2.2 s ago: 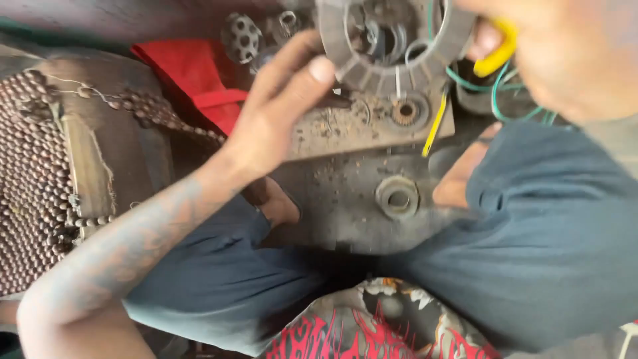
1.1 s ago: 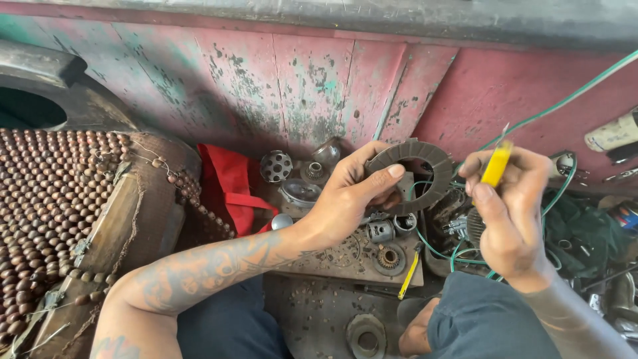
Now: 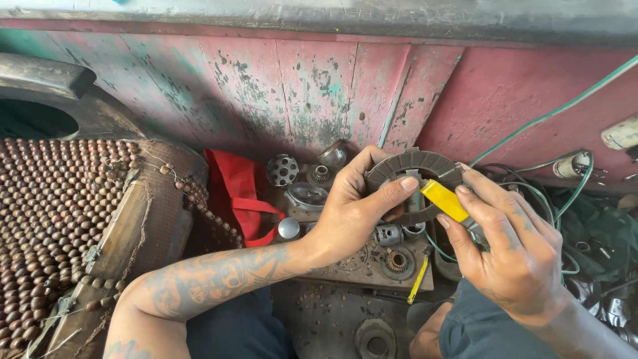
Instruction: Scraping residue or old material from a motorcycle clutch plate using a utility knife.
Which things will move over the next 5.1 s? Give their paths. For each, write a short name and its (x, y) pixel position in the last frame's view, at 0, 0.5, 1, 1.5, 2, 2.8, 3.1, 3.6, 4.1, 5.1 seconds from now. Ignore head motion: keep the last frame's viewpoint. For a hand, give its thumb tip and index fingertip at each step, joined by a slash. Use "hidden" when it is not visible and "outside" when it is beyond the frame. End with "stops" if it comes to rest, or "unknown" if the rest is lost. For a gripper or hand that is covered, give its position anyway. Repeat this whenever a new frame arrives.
ring-shaped clutch plate: (414, 185) (413, 188) (407, 182) (403, 180) (402, 177) (403, 185) (403, 187) (409, 178) (429, 186) (406, 184)
yellow utility knife: (452, 206) (451, 209) (445, 204) (439, 198) (437, 193) (439, 202) (440, 198) (449, 198) (465, 195) (435, 204)
left hand: (411, 181)/(395, 185) (413, 187)/(396, 188) (411, 179)/(399, 181) (405, 172)/(391, 180) (405, 164)/(380, 179) (408, 179)/(393, 181) (409, 174)/(378, 186) (375, 152)/(390, 159) (394, 169)/(410, 170) (405, 180)/(385, 188)
right hand: (444, 213)/(460, 193) (446, 217)/(463, 198) (440, 212)/(457, 192) (433, 205)/(450, 185) (432, 198)/(449, 179) (438, 209)/(451, 190) (434, 206)/(452, 188) (444, 210)/(461, 188) (456, 207)/(480, 185) (431, 216)/(450, 192)

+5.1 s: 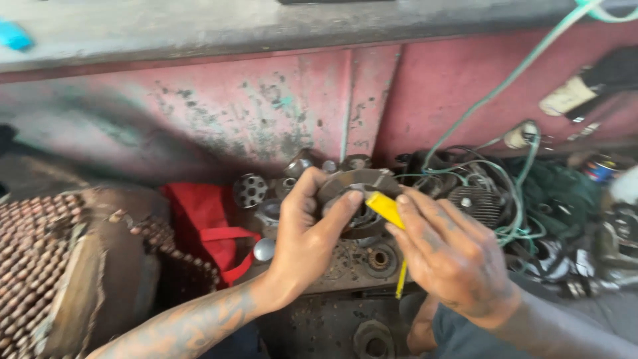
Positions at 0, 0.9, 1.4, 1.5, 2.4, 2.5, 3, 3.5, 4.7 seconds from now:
ring-shaped clutch plate: (359, 197) (361, 195) (367, 201) (367, 202) (363, 200) (364, 201) (365, 191) (365, 193) (330, 149)
yellow utility knife: (391, 211) (386, 191) (399, 208) (398, 207) (394, 200) (398, 196) (403, 203) (388, 200) (453, 170)
left hand: (357, 194)/(338, 204) (362, 173)/(348, 195) (355, 188)/(345, 192) (358, 188)/(345, 193) (363, 183)/(334, 196) (363, 183)/(334, 197) (340, 175)/(343, 190) (355, 184)/(340, 198) (296, 159)/(307, 154)
right hand: (390, 223)/(402, 197) (386, 207)/(394, 184) (401, 214)/(409, 195) (402, 215)/(408, 197) (394, 209)/(405, 185) (394, 206)/(408, 183) (401, 210)/(410, 186) (386, 210)/(397, 188) (445, 184)/(452, 162)

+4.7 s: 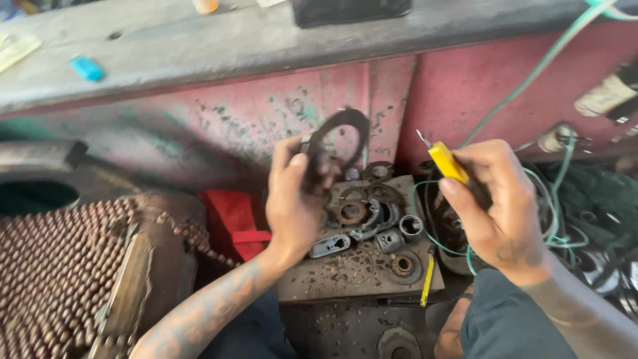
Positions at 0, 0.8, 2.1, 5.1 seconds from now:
ring-shaped clutch plate: (336, 152) (461, 4) (546, 58) outside
yellow utility knife: (451, 168) (482, 131) (528, 149) outside
left hand: (306, 161)/(316, 156) (431, 60)/outside (526, 146)/(554, 81) (543, 78)/outside
right hand: (443, 180)/(450, 160) (474, 158)/(493, 122) (519, 166)/(563, 126) outside

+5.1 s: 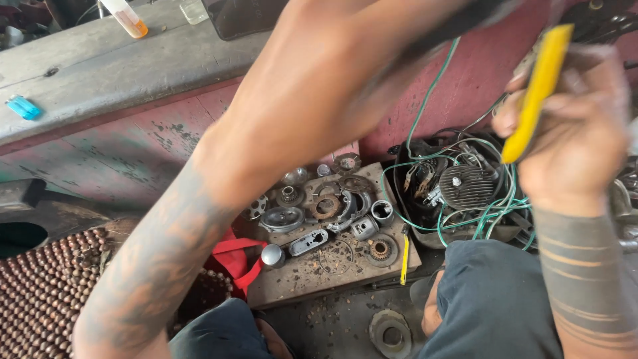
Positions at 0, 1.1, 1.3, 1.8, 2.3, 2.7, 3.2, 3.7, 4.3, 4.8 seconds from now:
ring-shaped clutch plate: (464, 22) (317, 189) (320, 187) (322, 189) (317, 188) (320, 189) (320, 191) stops
yellow utility knife: (536, 95) (347, 196) (348, 195) (347, 196) (344, 195) (343, 191) (349, 190) (345, 193) stops
left hand: (387, 63)/(440, 19) (308, 185)/(309, 180) (314, 184)/(313, 179) (318, 184)/(314, 177) (318, 183)/(311, 185) (319, 179)/(313, 186) (311, 179)/(314, 180) (320, 182)/(316, 184) (319, 183)/(320, 177) (319, 184)/(318, 185)
right hand: (546, 103)/(550, 63) (351, 203)/(344, 180) (353, 201)/(349, 178) (352, 205)/(349, 182) (352, 204)/(346, 182) (350, 202)/(348, 178) (355, 199)/(353, 174) (351, 203)/(350, 179) stops

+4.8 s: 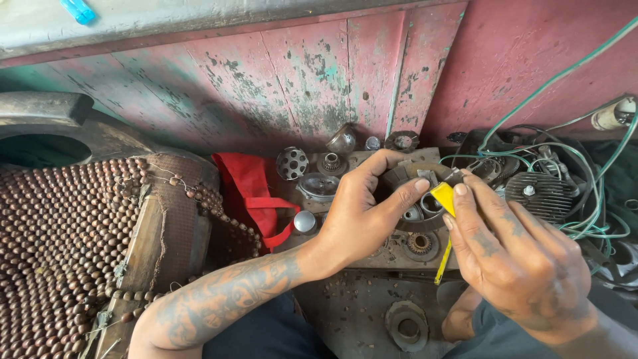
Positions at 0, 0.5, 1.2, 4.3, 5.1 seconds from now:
ring-shaped clutch plate: (423, 194) (431, 183) (445, 186) (368, 177) (388, 199)
yellow utility knife: (446, 199) (524, 184) (534, 195) (509, 207) (423, 210)
left hand: (424, 180)/(417, 180) (409, 168)/(410, 169) (403, 166)/(412, 165) (358, 165)/(357, 171) (385, 198)/(367, 191)
right hand: (456, 215)/(460, 187) (515, 200)/(527, 161) (516, 196)/(527, 166) (496, 226)/(501, 199) (438, 230)/(431, 206)

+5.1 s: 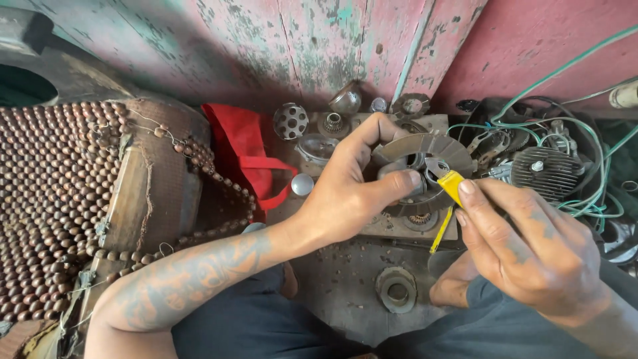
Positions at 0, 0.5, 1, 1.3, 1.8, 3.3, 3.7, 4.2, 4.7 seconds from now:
yellow utility knife: (455, 187) (453, 191) (455, 195) (453, 194) (452, 191) (445, 182) (442, 183) (447, 181) (448, 182)
left hand: (419, 172)/(398, 162) (432, 181)/(413, 172) (436, 182)/(413, 176) (434, 181)/(408, 175) (433, 178)/(411, 176) (430, 168)/(399, 174) (426, 171)/(403, 173) (432, 167)/(396, 176) (431, 174)/(410, 174)
right hand: (468, 211)/(466, 184) (469, 216)/(464, 191) (474, 222)/(465, 198) (468, 223)/(463, 196) (468, 218)/(463, 194) (458, 201)/(456, 185) (453, 201)/(452, 184) (457, 202)/(458, 184) (461, 204)/(458, 181)

